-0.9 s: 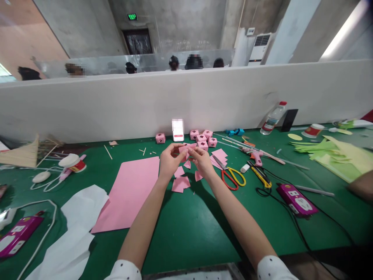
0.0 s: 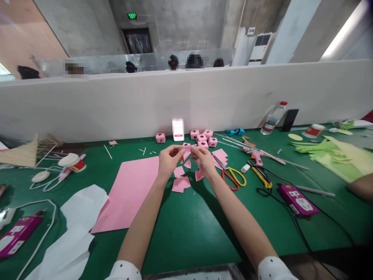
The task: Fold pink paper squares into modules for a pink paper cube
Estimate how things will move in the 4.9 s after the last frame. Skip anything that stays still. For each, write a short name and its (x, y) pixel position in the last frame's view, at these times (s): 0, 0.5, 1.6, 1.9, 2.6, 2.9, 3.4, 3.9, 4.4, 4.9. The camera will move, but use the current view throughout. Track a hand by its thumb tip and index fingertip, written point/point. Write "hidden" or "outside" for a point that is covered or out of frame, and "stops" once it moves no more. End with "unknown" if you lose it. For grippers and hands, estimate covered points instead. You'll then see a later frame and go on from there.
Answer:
left hand: (185, 150)/(185, 148) (186, 151)/(186, 149) (185, 150)/(185, 149) (186, 150)/(184, 149) (181, 149)/(181, 149) (179, 148)/(178, 148) (180, 149)/(177, 146) (184, 150)/(179, 147) (186, 153)/(184, 154) (185, 153)/(183, 156)
right hand: (192, 147)/(192, 151) (194, 147)/(195, 150) (193, 146)/(191, 151) (188, 150)/(190, 157) (182, 154)/(184, 161) (180, 157)/(181, 161) (188, 150)/(189, 155) (191, 147)/(189, 150) (193, 146)/(190, 149) (191, 149)/(192, 155)

